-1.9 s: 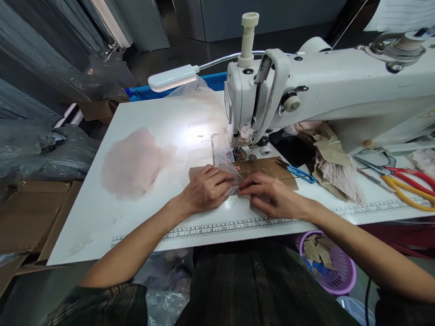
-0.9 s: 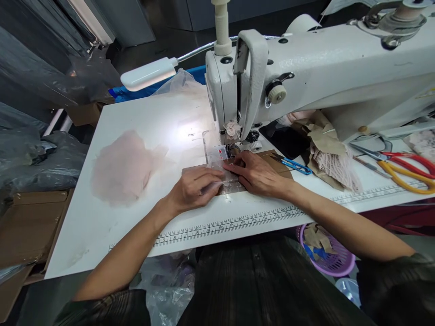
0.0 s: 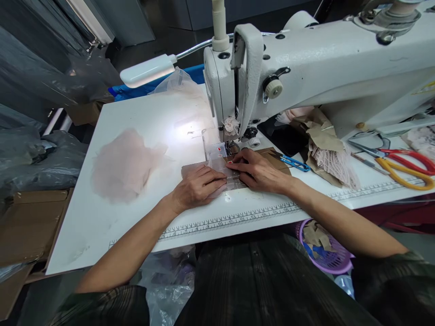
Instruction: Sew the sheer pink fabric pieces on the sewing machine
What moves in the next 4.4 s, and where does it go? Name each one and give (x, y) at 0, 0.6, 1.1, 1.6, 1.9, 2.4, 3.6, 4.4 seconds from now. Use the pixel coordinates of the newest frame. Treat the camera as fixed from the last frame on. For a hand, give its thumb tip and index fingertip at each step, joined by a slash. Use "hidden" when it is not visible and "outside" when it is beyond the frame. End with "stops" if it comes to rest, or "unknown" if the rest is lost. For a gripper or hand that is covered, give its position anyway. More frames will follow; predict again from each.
sheer pink fabric piece: (215, 155) (215, 154) (215, 154) (215, 154) (215, 153) (214, 152) (210, 137) (211, 136)
left hand: (225, 188)/(228, 184) (225, 191)/(226, 189) (226, 191)/(226, 189) (225, 195)/(224, 174) (220, 175)/(222, 167) (220, 177)/(222, 169) (224, 167)/(225, 153) (224, 170)/(225, 155)
right hand: (241, 174)/(225, 169) (241, 175)/(225, 170) (243, 180)/(227, 181) (242, 180)/(227, 180) (242, 180)/(226, 179) (242, 181)/(226, 180) (240, 171)/(228, 165) (239, 169)/(228, 163)

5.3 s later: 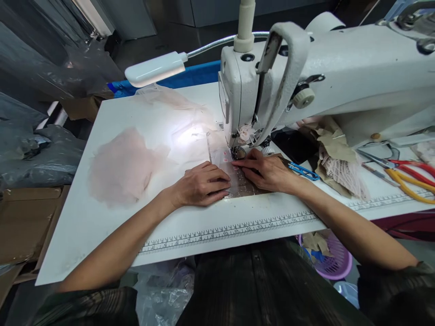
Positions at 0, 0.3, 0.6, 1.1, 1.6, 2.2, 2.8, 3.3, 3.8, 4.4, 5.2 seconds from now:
sheer pink fabric piece: (220, 154) (219, 153) (220, 152) (220, 153) (220, 153) (217, 138) stops
left hand: (227, 194)/(230, 190) (226, 186)/(227, 188) (225, 185)/(226, 187) (226, 186)/(228, 187) (227, 188)/(229, 187) (230, 169)/(229, 158) (231, 170)/(230, 157) (231, 171)/(232, 157) (231, 171)/(234, 156) (231, 171)/(233, 156) (225, 167)/(225, 162)
right hand: (243, 171)/(232, 163) (243, 170)/(233, 162) (244, 171)/(232, 162) (244, 171)/(232, 163) (247, 180)/(231, 174) stops

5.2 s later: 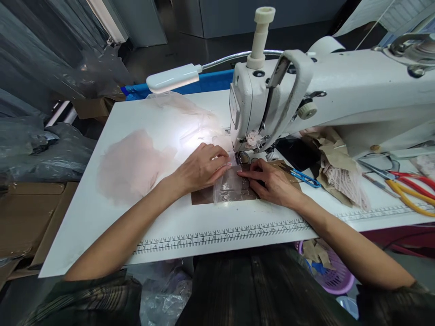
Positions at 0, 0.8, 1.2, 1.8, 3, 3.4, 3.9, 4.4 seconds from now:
sheer pink fabric piece: (223, 145) (226, 160) (225, 156) (223, 150) (220, 145) (220, 143) stops
left hand: (231, 171)/(231, 167) (233, 193)/(234, 193) (234, 200)/(236, 195) (233, 196)/(236, 187) (235, 185)/(236, 169) (234, 184)/(236, 163) (233, 181)/(236, 161) (232, 178)/(235, 157)
right hand: (251, 182)/(237, 176) (250, 181)/(238, 174) (250, 181)/(239, 174) (246, 178)/(238, 168) (247, 178)/(239, 167) (254, 169)/(245, 164) (257, 161)/(258, 164) (259, 166)/(264, 171)

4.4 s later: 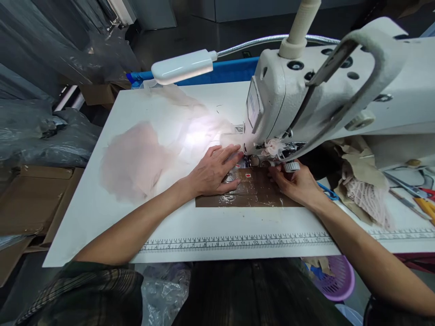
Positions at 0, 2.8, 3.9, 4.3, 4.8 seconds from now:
sheer pink fabric piece: (227, 139) (217, 144) (232, 156) stops
left hand: (239, 181)/(245, 159) (188, 174)/(186, 175) (227, 168)/(224, 153) (245, 207)/(251, 180) (245, 195)/(250, 182)
right hand: (270, 171)/(275, 176) (265, 275)/(245, 235) (253, 178)/(253, 182) (258, 178)/(261, 182) (247, 196)/(239, 191)

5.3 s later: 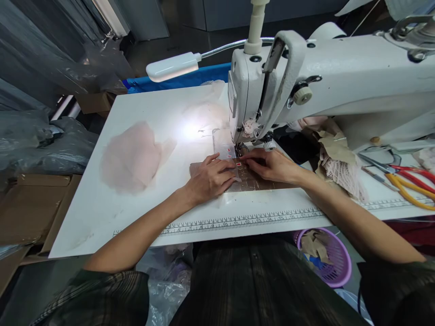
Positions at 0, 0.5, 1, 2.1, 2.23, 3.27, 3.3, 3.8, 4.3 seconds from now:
left hand: (235, 179)/(234, 179) (231, 179)/(234, 178) (230, 179)/(232, 179) (231, 178)/(231, 175) (226, 168)/(227, 167) (229, 171)/(232, 160) (230, 172)/(232, 160) (232, 166)/(235, 154) (232, 166)/(235, 155)
right hand: (248, 163)/(240, 161) (243, 171)/(232, 161) (241, 171)/(231, 162) (247, 179)/(234, 175) (247, 179)/(233, 176) (247, 180)/(234, 177) (246, 180)/(234, 176) (246, 174)/(236, 168) (246, 173)/(237, 169)

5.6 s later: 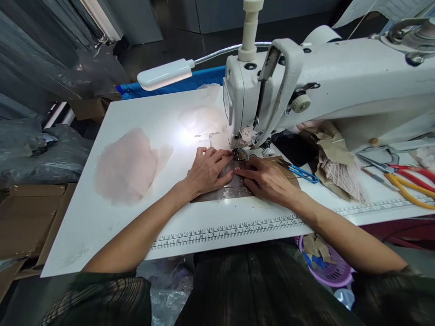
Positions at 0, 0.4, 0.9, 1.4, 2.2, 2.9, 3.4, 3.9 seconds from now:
left hand: (232, 172)/(234, 160) (232, 173)/(236, 160) (232, 172)/(236, 160) (233, 167)/(233, 155) (233, 180)/(238, 175) (237, 174)/(236, 176) (236, 183)/(237, 180) (235, 181)/(236, 178)
right hand: (245, 176)/(235, 174) (245, 177)/(237, 175) (245, 177)/(235, 173) (245, 176)/(235, 169) (255, 164)/(250, 165) (255, 167)/(246, 163) (250, 171)/(238, 166) (246, 175)/(235, 166)

